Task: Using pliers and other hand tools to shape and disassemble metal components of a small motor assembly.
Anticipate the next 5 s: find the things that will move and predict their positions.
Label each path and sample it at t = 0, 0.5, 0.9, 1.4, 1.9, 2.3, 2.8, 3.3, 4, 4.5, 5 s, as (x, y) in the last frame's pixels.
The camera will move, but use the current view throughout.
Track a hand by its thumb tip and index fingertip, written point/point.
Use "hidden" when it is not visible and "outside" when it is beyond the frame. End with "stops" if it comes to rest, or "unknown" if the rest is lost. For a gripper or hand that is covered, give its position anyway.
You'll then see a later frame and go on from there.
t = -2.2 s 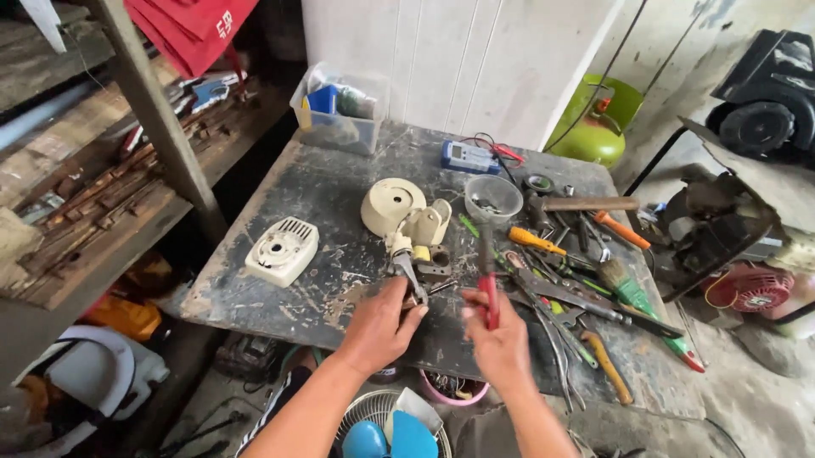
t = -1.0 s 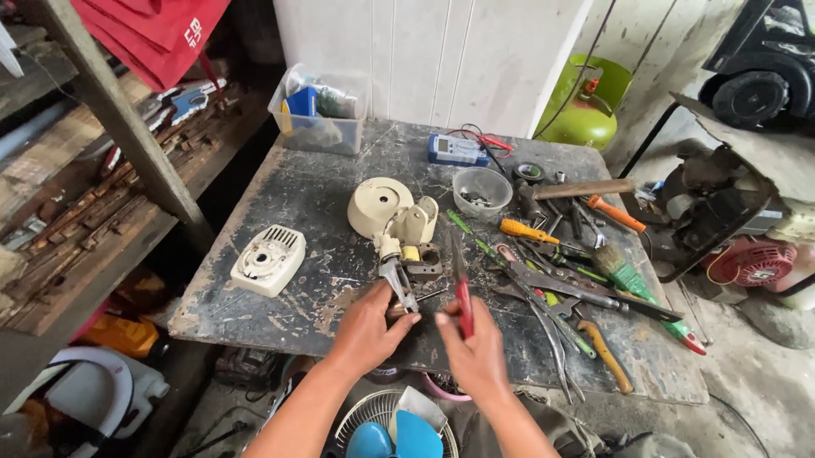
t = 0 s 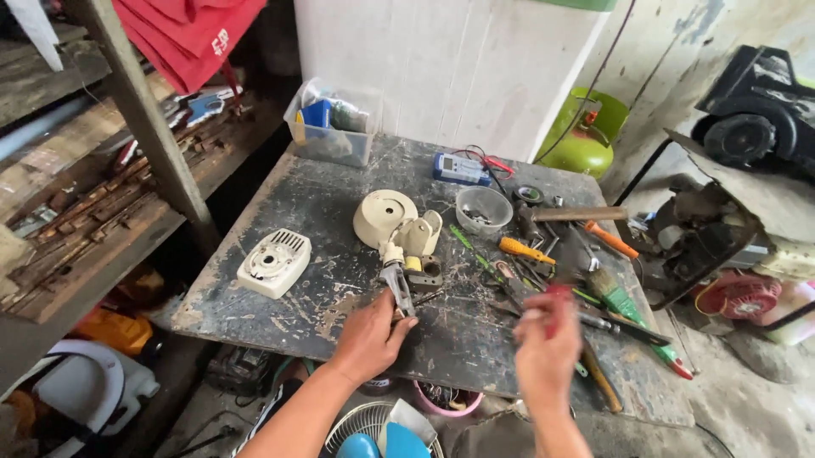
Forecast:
red-handled pliers: (560, 290) (513, 294) (448, 324) (495, 288) (454, 266) (452, 264) (430, 249) (408, 266) (440, 352) (458, 387) (498, 403)
grey metal motor bracket with rotor: (397, 290) (399, 287) (394, 292) (396, 291) (397, 289) (403, 290) (408, 291) (407, 299) (423, 373) (424, 387) (432, 382)
round cream fan base with neck: (387, 218) (387, 218) (387, 218) (387, 218) (387, 218) (387, 218) (387, 218) (385, 220) (372, 245) (370, 251) (380, 250)
left hand: (415, 318)/(400, 308) (414, 319)/(398, 312) (415, 320)/(402, 308) (413, 318)/(402, 306) (416, 316)/(407, 302) (400, 294)/(412, 291) (392, 277)/(410, 292) (400, 260)/(412, 276) (418, 325)/(446, 335) (405, 317)/(438, 347) (396, 319)/(440, 348)
right hand: (524, 320)/(527, 293) (512, 334)/(509, 317) (477, 348)/(455, 334) (484, 325)/(478, 319) (442, 295)/(438, 291) (444, 290)/(438, 291) (428, 280)/(428, 280) (415, 295)/(422, 298) (441, 377)/(432, 364) (465, 413)/(464, 397) (521, 431)/(519, 420)

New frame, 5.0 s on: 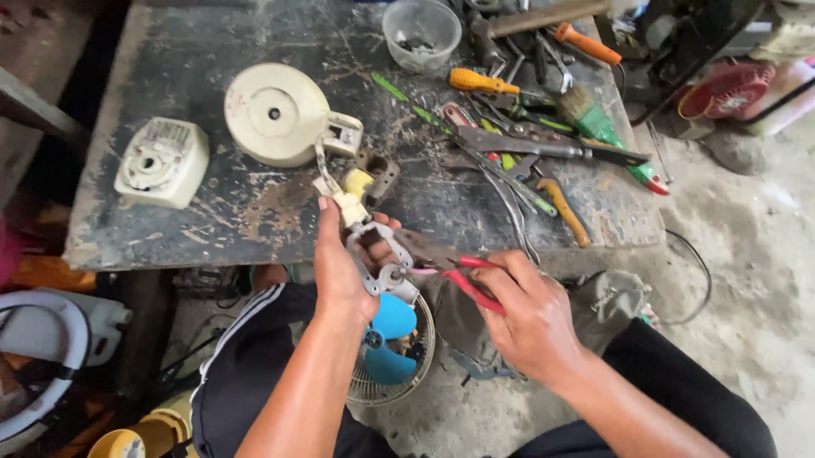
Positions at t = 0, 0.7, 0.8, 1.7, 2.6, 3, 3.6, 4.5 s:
red-handled pliers: (452, 267) (578, 319) (572, 306) (423, 297) (433, 258) (455, 244) (464, 237) (482, 233)
grey metal motor bracket with rotor: (379, 260) (375, 259) (375, 262) (379, 262) (370, 256) (377, 248) (386, 244) (398, 245)
round cream fan base with neck: (276, 114) (266, 116) (266, 120) (288, 116) (281, 125) stops
left hand: (322, 200)/(383, 221) (302, 218)/(381, 224) (304, 220)/(382, 226) (306, 226)/(381, 231) (299, 218)/(368, 218) (334, 205)/(387, 214) (351, 211)/(375, 224) (391, 219)/(383, 226)
right hand: (478, 291)/(476, 280) (522, 305)/(539, 289) (495, 296)/(475, 283) (478, 319)/(474, 289) (382, 295)/(409, 265) (388, 285)/(416, 256) (389, 277)/(425, 253) (418, 277)/(440, 256)

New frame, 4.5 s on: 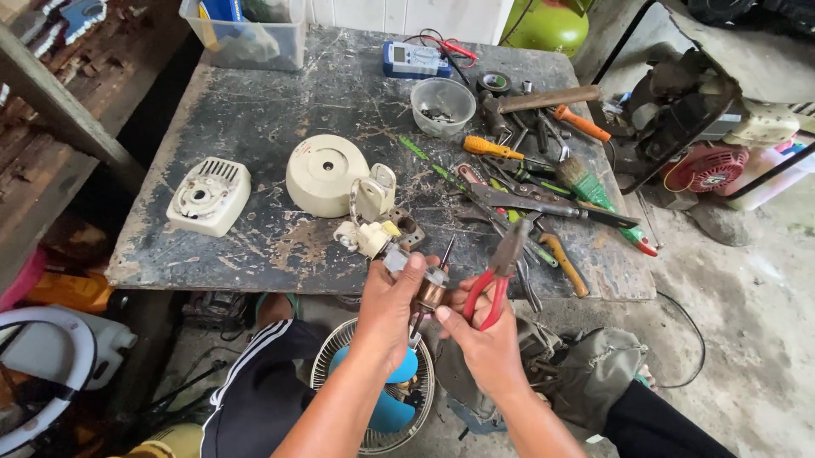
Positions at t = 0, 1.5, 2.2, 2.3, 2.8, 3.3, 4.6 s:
red-handled pliers: (495, 274) (421, 275) (440, 281) (441, 297) (432, 323) (478, 288) (481, 230)
grey metal motor bracket with rotor: (420, 280) (387, 284) (389, 284) (389, 283) (390, 275) (392, 281) (390, 282)
left hand: (417, 255)/(407, 262) (361, 264)/(362, 266) (360, 251)/(377, 253) (358, 251)/(375, 253) (359, 255)/(376, 261) (351, 249)/(374, 246) (408, 317)/(393, 293)
right hand: (437, 310)/(456, 292) (402, 304)/(390, 297) (440, 308)/(441, 306) (460, 314)/(459, 303) (466, 341)/(460, 313) (461, 305)/(466, 299) (442, 264)/(454, 249)

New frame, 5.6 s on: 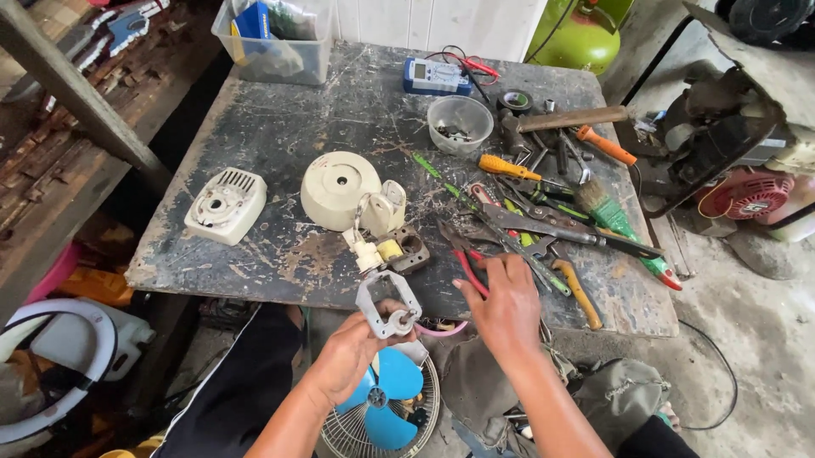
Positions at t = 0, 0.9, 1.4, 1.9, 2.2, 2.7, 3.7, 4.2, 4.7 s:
left hand: (384, 311)/(410, 313) (384, 316)/(405, 313) (399, 325)/(409, 310) (391, 328)/(406, 306) stops
right hand: (459, 283)/(483, 271) (454, 285)/(463, 275) (395, 338)/(420, 308) (386, 337)/(413, 311) (385, 335)/(409, 310) (384, 336)/(411, 308) (385, 338)/(416, 324) (386, 337)/(418, 324) (386, 338)/(408, 313)

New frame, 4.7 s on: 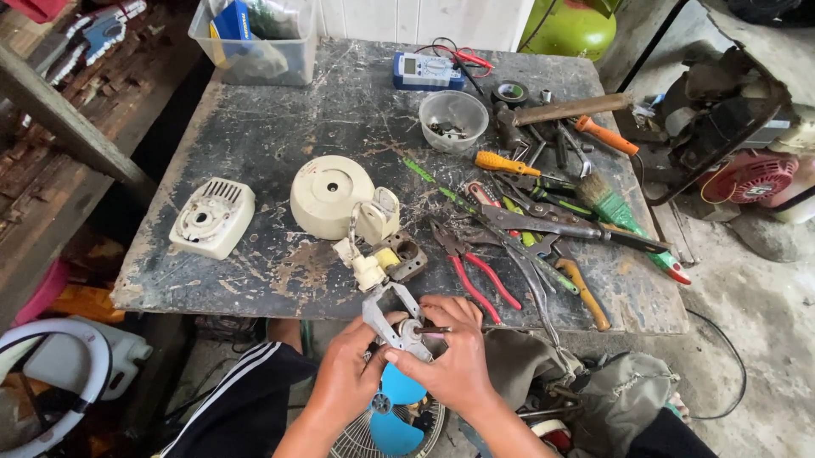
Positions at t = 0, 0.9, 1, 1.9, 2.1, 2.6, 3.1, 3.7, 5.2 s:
grey metal motor bracket with rotor: (395, 318) (394, 317) (394, 318) (392, 317) (392, 317) (393, 318) (394, 316) (392, 315) (376, 240)
round cream fan base with neck: (332, 196) (332, 196) (332, 196) (332, 196) (332, 196) (332, 196) (332, 196) (332, 196) (307, 187)
motor stator block with yellow coil: (401, 257) (401, 257) (401, 257) (401, 257) (401, 257) (401, 257) (401, 257) (401, 257) (349, 252)
left hand: (392, 343)/(404, 312) (392, 343)/(403, 315) (392, 343)/(402, 315) (394, 346)/(394, 330) (392, 347)/(385, 315) (391, 339)/(404, 314) (403, 338)/(409, 339) (408, 346)/(402, 333) (320, 218)/(330, 225)
right hand: (386, 352)/(409, 324) (389, 350)/(414, 332) (388, 351)/(412, 329) (389, 350)/(414, 331) (385, 351)/(415, 331) (388, 351)/(404, 320) (400, 342)/(413, 324) (410, 328)/(411, 328) (387, 256)/(395, 256)

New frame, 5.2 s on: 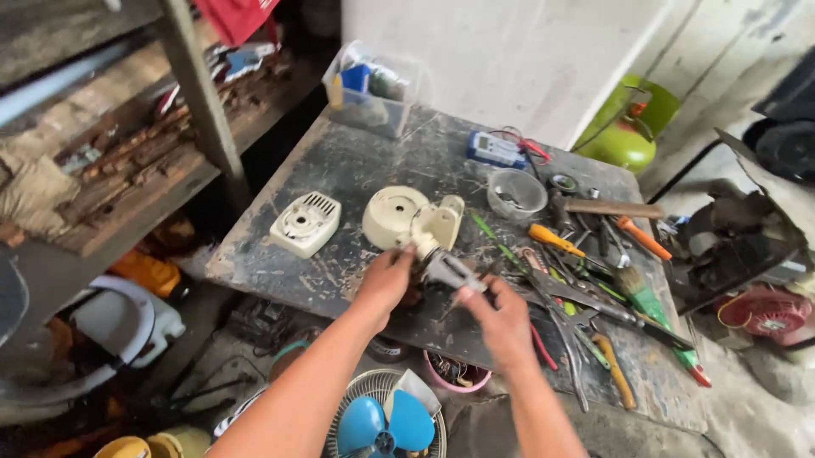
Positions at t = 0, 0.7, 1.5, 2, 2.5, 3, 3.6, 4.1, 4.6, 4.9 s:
grey metal motor bracket with rotor: (452, 272) (466, 267) (495, 249) (482, 260) (469, 261) (459, 266) stops
motor stator block with yellow coil: (413, 280) (418, 262) (451, 259) (420, 291) (412, 286) (418, 283) stops
small metal bearing bracket: hidden (463, 303) (463, 303) (463, 303) (463, 303) (463, 303) (468, 306) (540, 190) hidden hidden
left hand: (408, 243)/(405, 252) (434, 250)/(425, 245) (479, 264)/(433, 223) (427, 289)/(419, 238) (414, 289)/(413, 239) (416, 279)/(420, 235) (431, 283)/(412, 232) (430, 284)/(409, 235) (432, 276)/(412, 231) (430, 275)/(410, 229)
right hand: (461, 287)/(463, 290) (474, 291)/(473, 295) (522, 249)/(495, 256) (512, 268)/(480, 276) (493, 262)/(468, 282) (473, 306)/(468, 302) (465, 321)/(470, 311) (531, 195)/(546, 182) (491, 280)/(492, 262) (482, 295)/(490, 269)

